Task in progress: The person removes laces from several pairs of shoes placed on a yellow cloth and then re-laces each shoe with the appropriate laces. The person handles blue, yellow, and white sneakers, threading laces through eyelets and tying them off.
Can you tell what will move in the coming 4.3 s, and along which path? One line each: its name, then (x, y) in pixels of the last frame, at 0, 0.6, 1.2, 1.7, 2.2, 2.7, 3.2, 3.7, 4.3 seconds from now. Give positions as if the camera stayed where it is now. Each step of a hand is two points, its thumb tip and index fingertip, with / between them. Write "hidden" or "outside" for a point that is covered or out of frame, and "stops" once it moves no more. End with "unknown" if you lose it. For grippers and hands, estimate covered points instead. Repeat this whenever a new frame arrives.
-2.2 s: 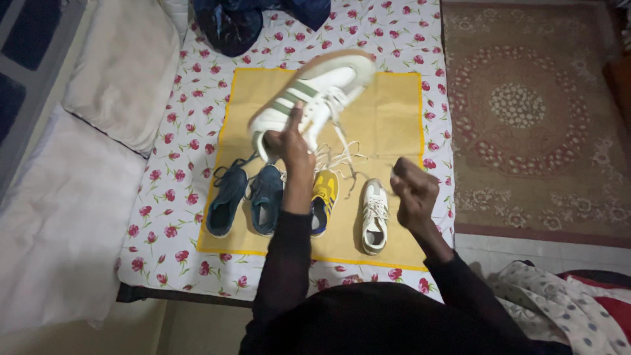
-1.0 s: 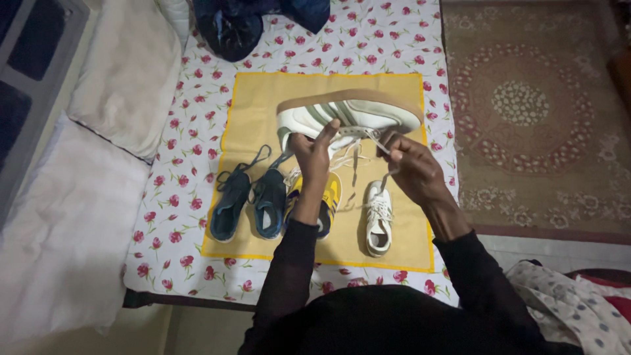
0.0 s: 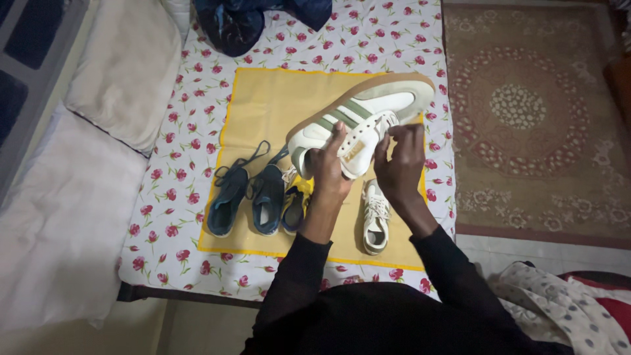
white sneaker with green stripes: (358, 121) (308, 116) (340, 123) (339, 120) (311, 109) (341, 113) (340, 115) (356, 124) (348, 110)
white shoelace: (385, 128) (362, 150) (363, 143) (364, 147) (346, 156) (366, 136) (362, 146) (373, 148) (361, 154)
left hand: (341, 128)/(344, 123) (294, 113)/(295, 131) (323, 121)/(318, 117) (314, 119)/(315, 116) (286, 116)/(289, 114) (317, 116)/(321, 114) (321, 115)/(315, 114) (330, 119)/(333, 114) (312, 102)/(316, 100)
right hand: (386, 138)/(390, 136) (425, 176)/(425, 199) (377, 153)/(383, 143) (374, 153)/(376, 155) (404, 260)/(407, 254) (376, 146)/(379, 141) (370, 167)/(373, 166) (372, 137)/(385, 136) (363, 176)/(369, 173)

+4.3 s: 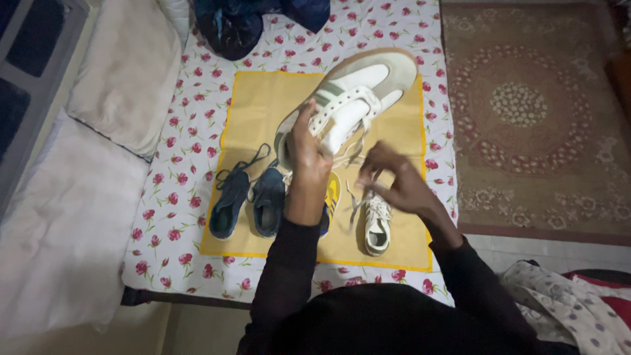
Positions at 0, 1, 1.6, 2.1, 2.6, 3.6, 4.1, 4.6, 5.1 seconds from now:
white sneaker with green stripes: (345, 108) (304, 104) (356, 194) (354, 200) stops
white shoelace: (359, 153) (419, 207) (392, 139) (378, 129) (385, 125) (350, 111) (347, 145) (358, 125) (370, 149)
left hand: (309, 101)/(313, 98) (282, 108)/(287, 110) (351, 182)/(355, 184) (368, 198)/(360, 186) (375, 165)/(370, 165) (345, 76)/(343, 73) (311, 171)/(303, 166) (360, 152)/(356, 149) (350, 174)/(347, 169)
right hand: (360, 175)/(366, 172) (419, 188)/(428, 192) (402, 151)/(398, 157) (396, 122)/(393, 125) (422, 123)/(415, 128) (346, 163)/(346, 155) (374, 125)/(377, 122) (371, 119)/(372, 117) (394, 155)/(400, 154)

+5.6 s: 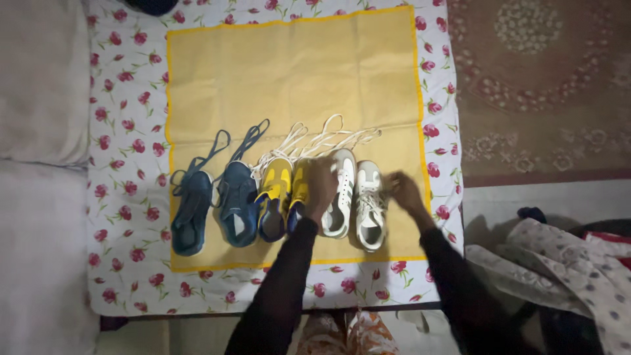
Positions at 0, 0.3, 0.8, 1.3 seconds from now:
white sneaker with green stripes: (370, 205) (370, 205) (392, 166) (408, 169)
left hand: (335, 175)/(337, 164) (352, 204)/(352, 196) (383, 186)/(389, 188) (389, 182)/(392, 176)
right hand: (379, 193)/(390, 182) (373, 220)/(385, 208) (393, 206)/(411, 201) (409, 225)/(425, 219)

